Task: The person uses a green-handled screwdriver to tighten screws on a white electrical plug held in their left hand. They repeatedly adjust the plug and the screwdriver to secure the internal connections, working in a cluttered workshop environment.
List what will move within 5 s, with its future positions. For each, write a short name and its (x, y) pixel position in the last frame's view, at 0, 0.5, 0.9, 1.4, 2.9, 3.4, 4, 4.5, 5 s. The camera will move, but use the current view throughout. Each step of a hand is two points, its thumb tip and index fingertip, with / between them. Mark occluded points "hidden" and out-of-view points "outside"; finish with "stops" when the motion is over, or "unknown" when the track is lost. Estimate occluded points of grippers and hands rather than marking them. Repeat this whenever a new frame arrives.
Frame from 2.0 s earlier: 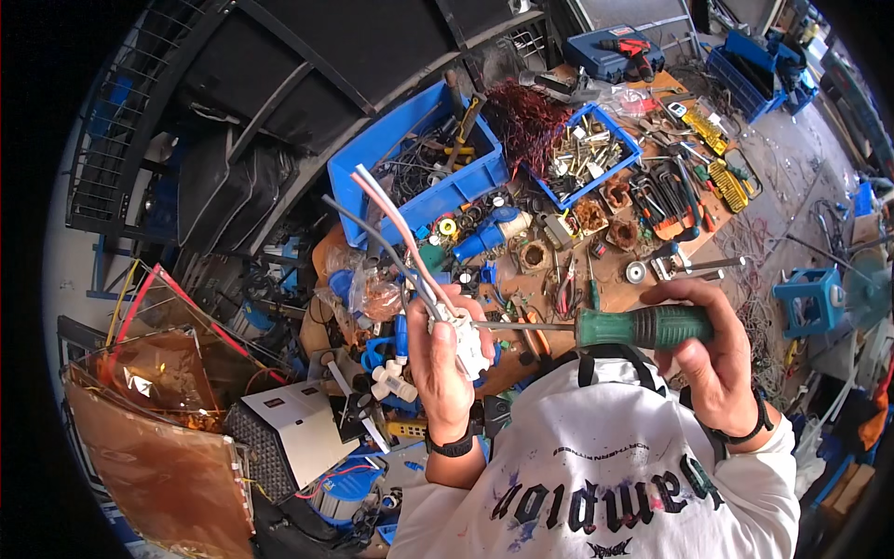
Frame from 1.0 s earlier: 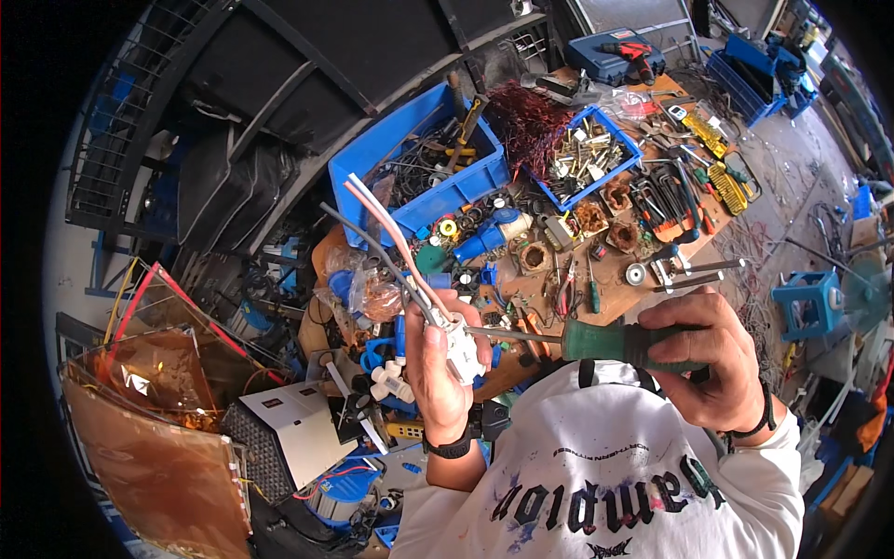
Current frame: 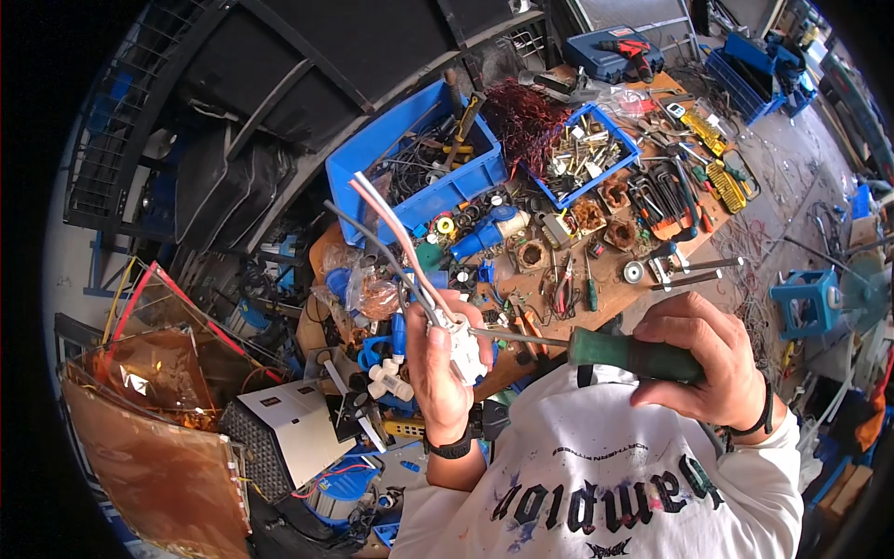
green-handled screwdriver: (603, 349) (602, 332) (597, 331) (597, 336) (600, 286) (564, 250) (569, 249) (576, 329) (574, 334)
white electrical plug with wires: (465, 351) (464, 346) (459, 343) (459, 341) (489, 337) (531, 355) (530, 359) (469, 343) (454, 314)
short pink wire: (405, 239) (406, 234) (399, 234) (400, 231) (464, 220) (563, 207) (564, 206) (435, 221) (423, 194)
left hand: (429, 328)/(451, 293) (427, 323)/(449, 288) (422, 320)/(445, 286) (423, 318)/(445, 284) (470, 316)/(488, 282) (527, 335)/(524, 280) (513, 317)/(536, 276) (435, 321)/(467, 285) (428, 290)/(446, 256)
right hand: (636, 383)/(646, 328) (635, 356)/(641, 308) (633, 361)/(626, 306) (625, 372)/(623, 318) (612, 336)/(620, 297) (548, 314)/(556, 282) (551, 315)/(555, 284) (605, 367)/(598, 336) (591, 373)/(595, 347)

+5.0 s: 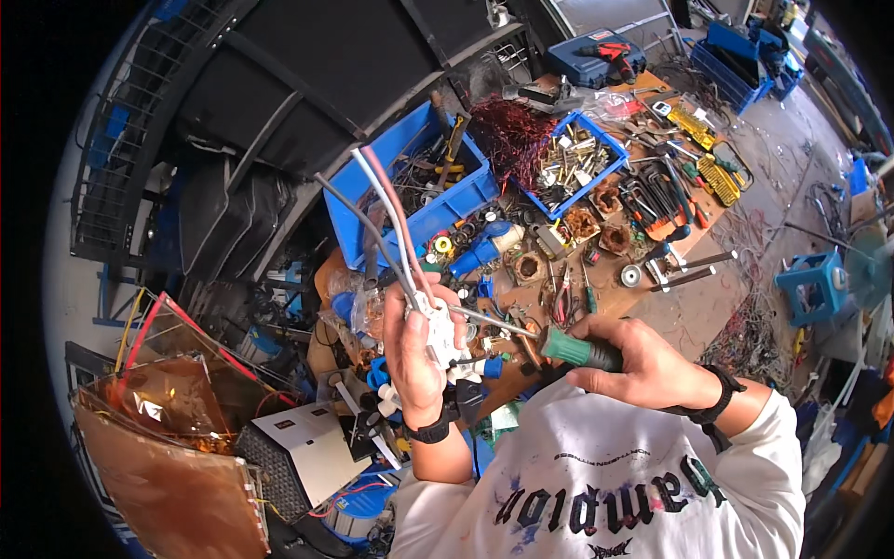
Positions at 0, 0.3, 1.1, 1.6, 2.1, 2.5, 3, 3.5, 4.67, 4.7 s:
green-handled screwdriver: (556, 344) (595, 341) (704, 258) (660, 217) (608, 217) (564, 244) (584, 245) (612, 245) (674, 289) (660, 291)
white electrical plug with wires: (439, 333) (481, 317) (583, 274) (635, 342) (523, 392) (462, 386) (438, 389) (434, 394) (463, 346) (465, 347)
short pink wire: (402, 224) (449, 200) (563, 168) (644, 227) (570, 248) (532, 275) (559, 263) (589, 258) hidden hidden
left hand: (411, 312)/(429, 279) (456, 291)/(469, 261) (560, 237)/(568, 226) (617, 309)/(631, 299) (507, 366)/(545, 351) (433, 355)/(486, 329) (412, 365)/(446, 351) (409, 375)/(437, 363) (430, 334)/(468, 291) (436, 333)/(475, 289)
right hand: (574, 380)/(579, 355) (617, 373)/(618, 348) (723, 291)/(714, 272) (660, 264)/(647, 248) (574, 268)/(577, 245) (533, 291)/(546, 271) (559, 278)/(568, 267) (588, 277)/(599, 265) (652, 327)/(658, 298) (642, 338)/(650, 304)

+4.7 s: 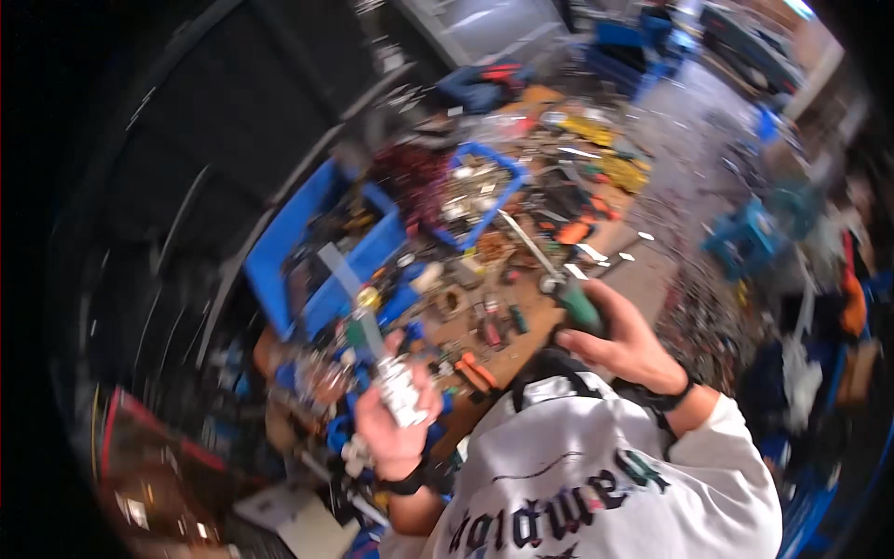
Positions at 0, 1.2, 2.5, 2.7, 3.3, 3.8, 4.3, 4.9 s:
green-handled screwdriver: (566, 291) (501, 391) (485, 405) (482, 404) (484, 384) (484, 397) (487, 404) (485, 412)
white electrical plug with wires: (400, 391) (400, 413) (388, 405) (384, 402) (391, 396) (395, 410) (405, 420) (403, 424)
left hand: (369, 384)/(395, 335) (371, 414)/(402, 364) (381, 413)/(376, 367) (384, 409)/(373, 365) (384, 394)/(382, 360) (378, 404)/(392, 367) (377, 417)/(397, 377) (368, 418)/(396, 380)
right hand: (560, 338)/(560, 306) (530, 419)/(505, 378) (508, 405)/(501, 422) (505, 403)/(483, 418) (515, 406)/(486, 364) (527, 422)/(509, 377) (553, 436)/(580, 382) (554, 438)/(539, 431)

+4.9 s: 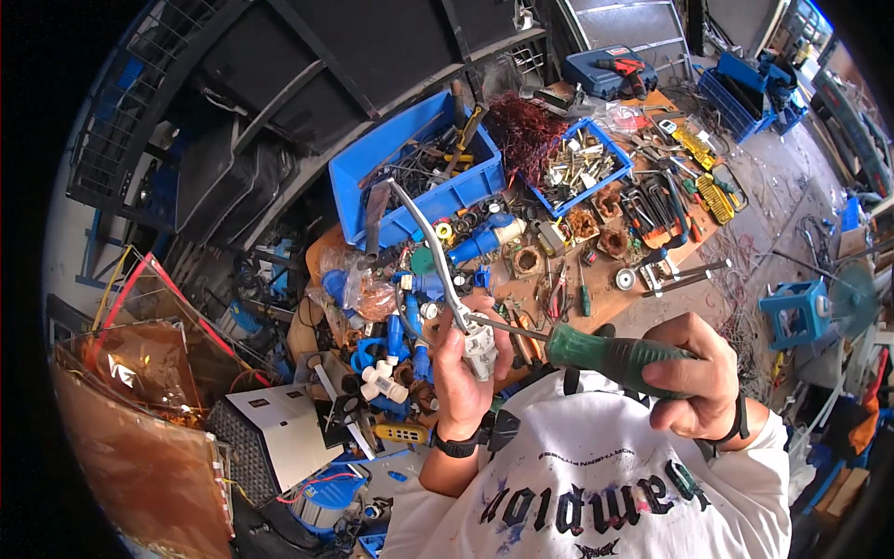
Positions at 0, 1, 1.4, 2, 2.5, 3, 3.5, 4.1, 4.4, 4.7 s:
green-handled screwdriver: (587, 351) (596, 361) (621, 323) (749, 264) (803, 181) (836, 187) (864, 195) (780, 199) (785, 210) (774, 220)
white electrical plug with wires: (478, 347) (496, 347) (515, 341) (643, 306) (780, 180) hidden (875, 171) (743, 204) (742, 231) (734, 255)
left hand: (445, 327)/(486, 300) (468, 327)/(504, 302) (485, 319)/(514, 292) (622, 290)/(629, 265) (803, 186)/(782, 160) unknown
right hand: (637, 400)/(639, 381) (653, 478)/(651, 379) (668, 357)/(676, 342) (801, 310)/(785, 247) (850, 204)/(821, 171) (882, 228)/(857, 185) (886, 215)/(861, 176) (815, 220)/(807, 190) (823, 234)/(809, 193) (805, 240)/(805, 206)

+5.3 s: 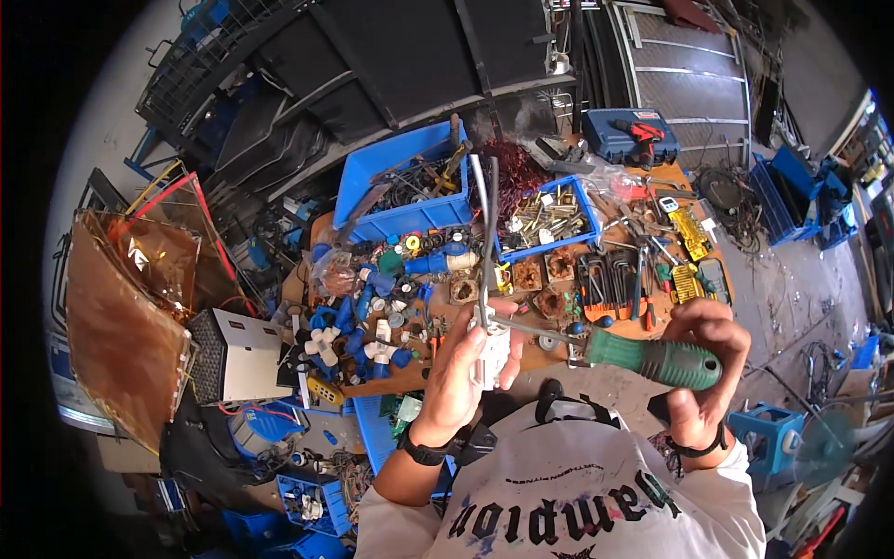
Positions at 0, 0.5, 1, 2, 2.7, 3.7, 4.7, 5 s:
green-handled screwdriver: (615, 351) (613, 356) (590, 366) (592, 351) (592, 352) (593, 353) (573, 381) (569, 382)
white electrical plug with wires: (490, 352) (491, 352) (477, 349) (481, 348) (478, 353) (478, 353) (470, 368) (463, 367)
left hand: (474, 327)/(511, 306) (474, 331)/(508, 310) (451, 313)/(494, 322) (449, 318)/(494, 322) (447, 321)/(490, 324) (445, 323)/(492, 327) (432, 342)/(476, 335) (424, 346)/(465, 333)
right hand: (669, 397)/(712, 325) (649, 400)/(687, 355) (625, 408)/(644, 390) (646, 389)/(660, 353) (636, 380)/(657, 353) (647, 411)/(668, 325) (608, 425)/(642, 393) (610, 426)/(632, 372)

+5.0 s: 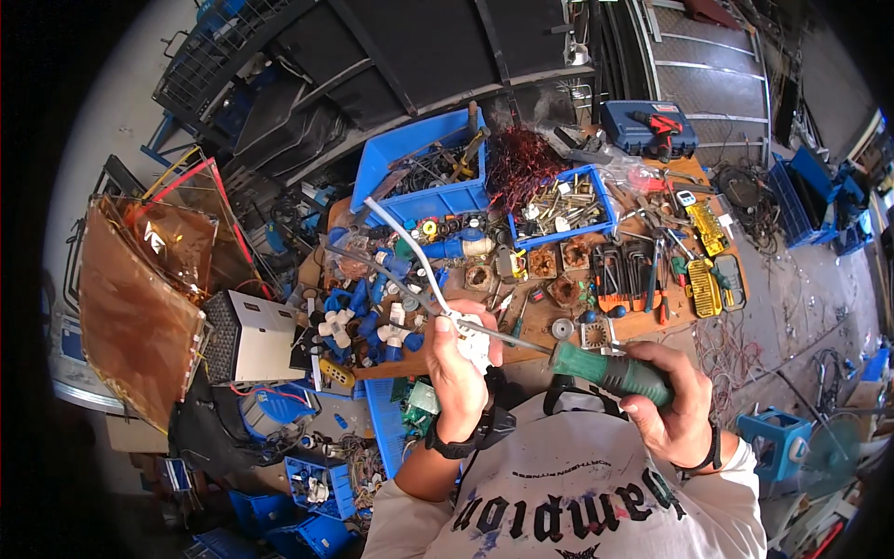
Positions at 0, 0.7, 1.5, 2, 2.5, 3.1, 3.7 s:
green-handled screwdriver: (576, 361) (573, 351) (580, 349) (587, 352) (584, 348) (513, 345) (392, 329)
white electrical plug with wires: (471, 342) (468, 327) (474, 329) (484, 330) (482, 328) (427, 331) (340, 315)
left hand: (432, 319)/(475, 309) (430, 311)/(466, 297) (442, 310)/(475, 298) (452, 311)/(487, 301) (451, 308)/(486, 300) (396, 310)/(433, 306) (321, 296)/(353, 298)
right hand: (615, 409)/(639, 354) (647, 351)/(604, 353) (623, 384)/(625, 339) (629, 382)/(626, 342) (614, 384)/(614, 336) (544, 383)/(538, 334) (412, 361)/(402, 322)

